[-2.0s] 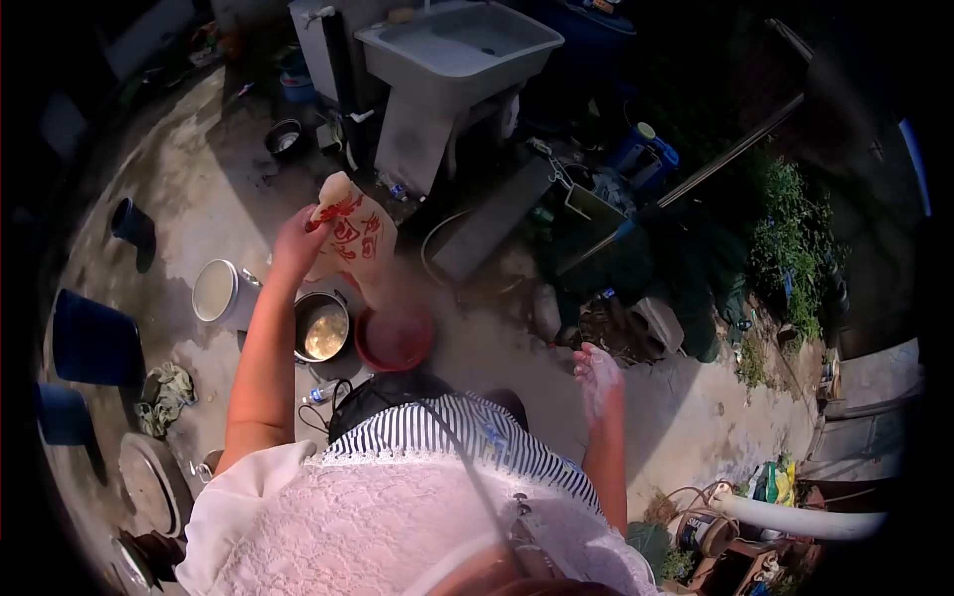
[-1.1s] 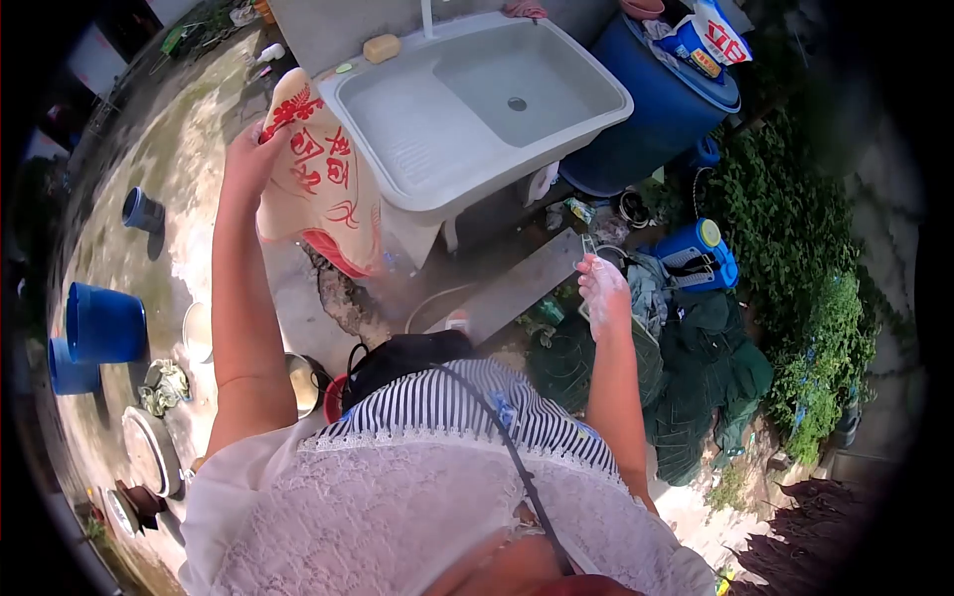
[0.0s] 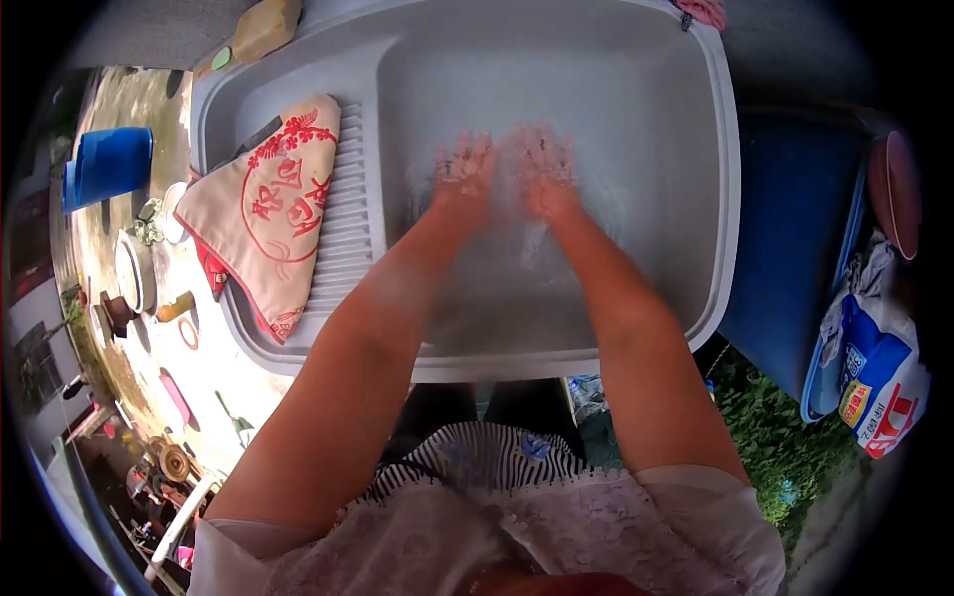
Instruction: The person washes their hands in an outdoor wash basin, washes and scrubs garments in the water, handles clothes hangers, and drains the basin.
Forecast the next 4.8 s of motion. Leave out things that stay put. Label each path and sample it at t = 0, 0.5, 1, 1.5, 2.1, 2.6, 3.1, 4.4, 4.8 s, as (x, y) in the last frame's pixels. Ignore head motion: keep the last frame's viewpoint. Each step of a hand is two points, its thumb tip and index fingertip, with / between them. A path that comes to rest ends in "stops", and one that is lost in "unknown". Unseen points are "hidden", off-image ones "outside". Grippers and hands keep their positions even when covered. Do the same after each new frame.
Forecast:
left hand: (503, 216)/(493, 147) (517, 199)/(504, 131) (514, 192)/(503, 129) (531, 170)/(517, 148) (499, 111)/(521, 121) (487, 146)/(503, 156) (507, 162)/(490, 145) (510, 174)/(500, 179) (517, 175)/(500, 175)
right hand: (513, 182)/(505, 144) (508, 171)/(513, 132) (509, 170)/(513, 131) (493, 174)/(492, 139) (486, 170)/(483, 142) (494, 161)/(488, 161) (498, 156)/(489, 161) (573, 127)/(534, 117) (554, 122)/(522, 107)

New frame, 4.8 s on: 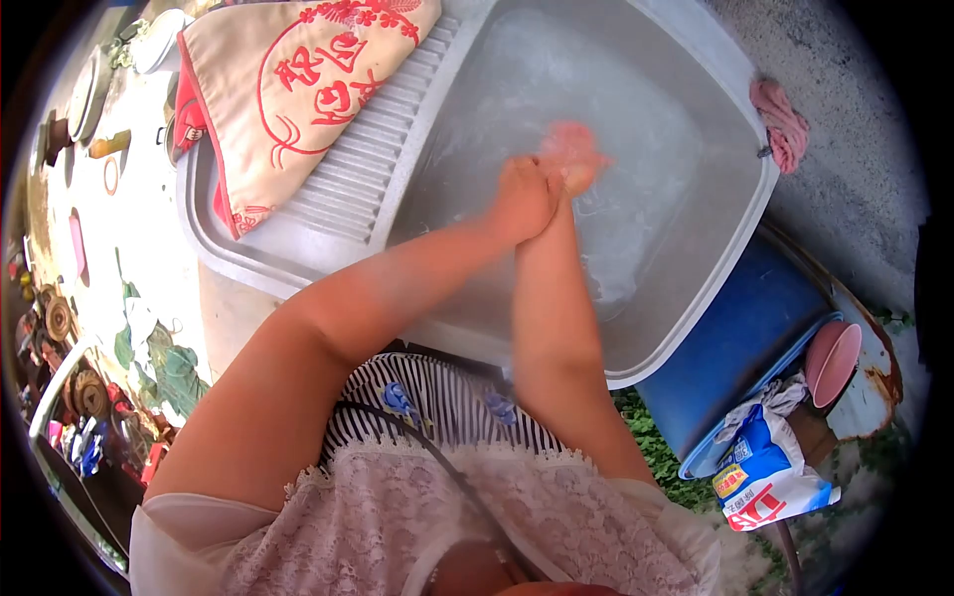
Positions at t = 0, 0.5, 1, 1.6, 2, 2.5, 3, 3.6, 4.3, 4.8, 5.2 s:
left hand: (556, 174)/(538, 163) (568, 137)/(566, 153) (535, 117)/(551, 132) (580, 173)/(579, 150) (554, 168)/(559, 148) (539, 136)/(539, 125) (540, 140)/(552, 129) (536, 104)/(565, 133) (693, 410)/(704, 398) (685, 368)/(688, 365) (566, 170)/(558, 138)
right hand: (604, 144)/(582, 112) (563, 144)/(544, 122) (538, 128)/(531, 130) (563, 148)/(532, 145) (563, 140)/(539, 138) (486, 162)/(464, 138) (470, 177)/(436, 145) (568, 121)/(549, 121) (553, 107)/(550, 104) (531, 107)/(539, 102) (593, 102)/(559, 93)

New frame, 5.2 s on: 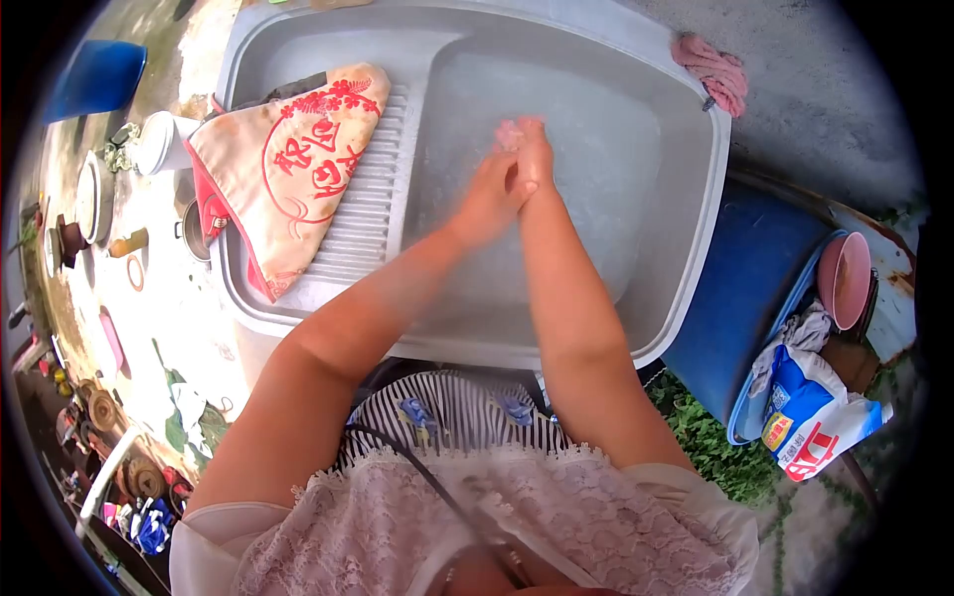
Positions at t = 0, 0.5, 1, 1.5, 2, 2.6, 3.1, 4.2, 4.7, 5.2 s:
left hand: (529, 184)/(519, 159) (555, 284)/(542, 229) (518, 413)/(561, 404) (578, 400)/(623, 390) (586, 355)/(654, 341) (584, 321)/(651, 272) (586, 323)/(656, 282) (598, 330)/(661, 289) (609, 326)/(671, 271) (629, 353)/(639, 276)
right hand: (538, 117)/(511, 119) (595, 153)/(539, 124) (659, 241)/(536, 160) (697, 247)/(553, 170) (695, 195)/(584, 133) (671, 262)/(610, 230) (685, 298)/(632, 232) (685, 279)/(648, 263) (678, 292)/(648, 251) (636, 198)/(604, 199)

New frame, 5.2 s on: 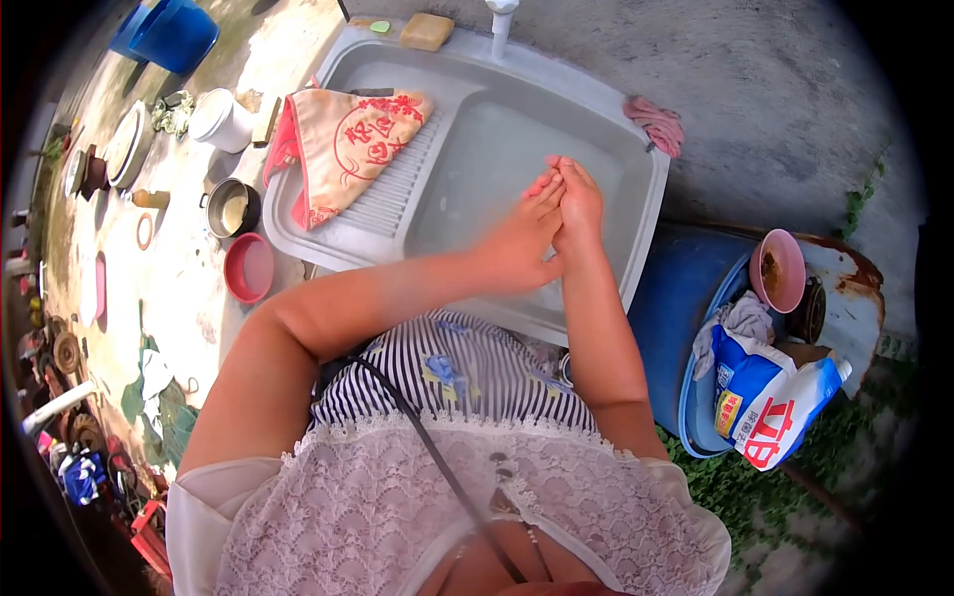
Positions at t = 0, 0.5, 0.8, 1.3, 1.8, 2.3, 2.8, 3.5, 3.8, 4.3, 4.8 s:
left hand: (562, 255)/(567, 204) (559, 176)/(565, 178) (525, 136)/(537, 143) (491, 182)/(508, 193) (526, 149)/(544, 162) (534, 163)/(548, 170) (537, 146)/(527, 136) (556, 159)/(538, 135) (544, 173)/(538, 140) (552, 197)/(569, 160) (569, 206)/(568, 183)
right hand: (565, 161)/(547, 162) (514, 172)/(522, 136) (513, 172)/(512, 152) (525, 215)/(525, 202) (543, 150)/(527, 154) (588, 135)/(548, 110) (618, 136)/(587, 94) (644, 99)/(592, 59) (612, 93)/(561, 61) (540, 134)/(503, 129) (568, 143)/(527, 137)

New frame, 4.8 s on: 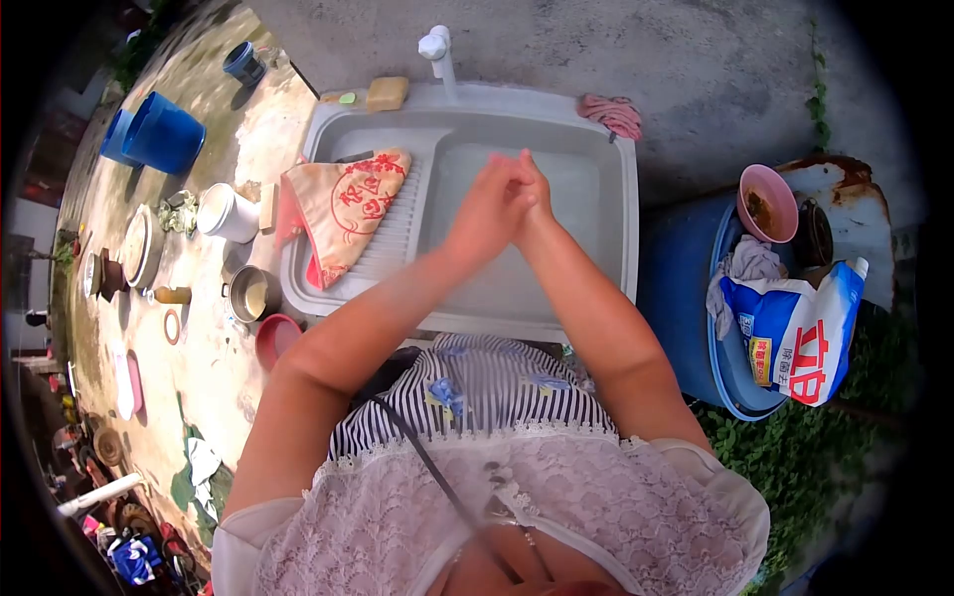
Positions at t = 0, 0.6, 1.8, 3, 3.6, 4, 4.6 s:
left hand: (532, 200)/(525, 182) (478, 223)/(474, 191) (458, 175)/(460, 176) (480, 232)/(477, 238) (487, 175)/(507, 191) (493, 186)/(501, 179) (491, 183)/(494, 180)
right hand: (525, 152)/(490, 159) (485, 145)/(463, 155) (457, 171)/(459, 175) (567, 224)/(570, 228) (475, 197)/(478, 189) (473, 224)/(470, 191) (466, 233)/(471, 190)

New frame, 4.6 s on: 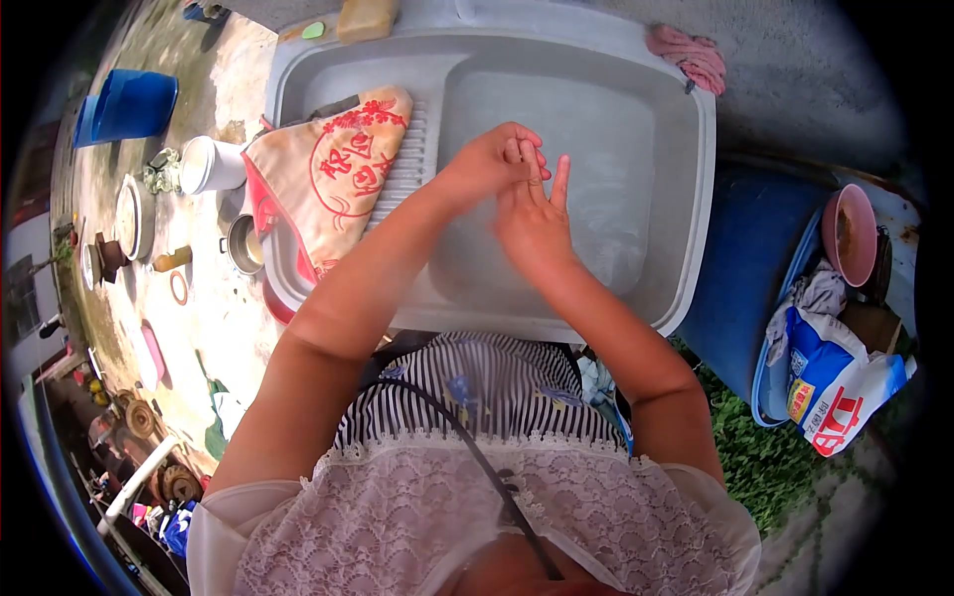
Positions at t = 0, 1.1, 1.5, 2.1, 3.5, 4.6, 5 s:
cream and red embroidered cloth: (328, 174) (328, 174) (328, 174) (331, 171) (525, 212) (419, 139) (398, 178)
left hand: (536, 157)/(539, 148) (471, 184)/(487, 180) (462, 191)/(474, 187) (355, 134)/(339, 106) (523, 185)/(514, 159) (370, 138)/(366, 132) (352, 192)/(360, 194)
right hand: (497, 218)/(504, 161) (556, 289)/(516, 257) (657, 595)/outside (559, 185)/(503, 129) (566, 180)/(586, 161) (378, 134)/(381, 127) (370, 194)/(375, 193)

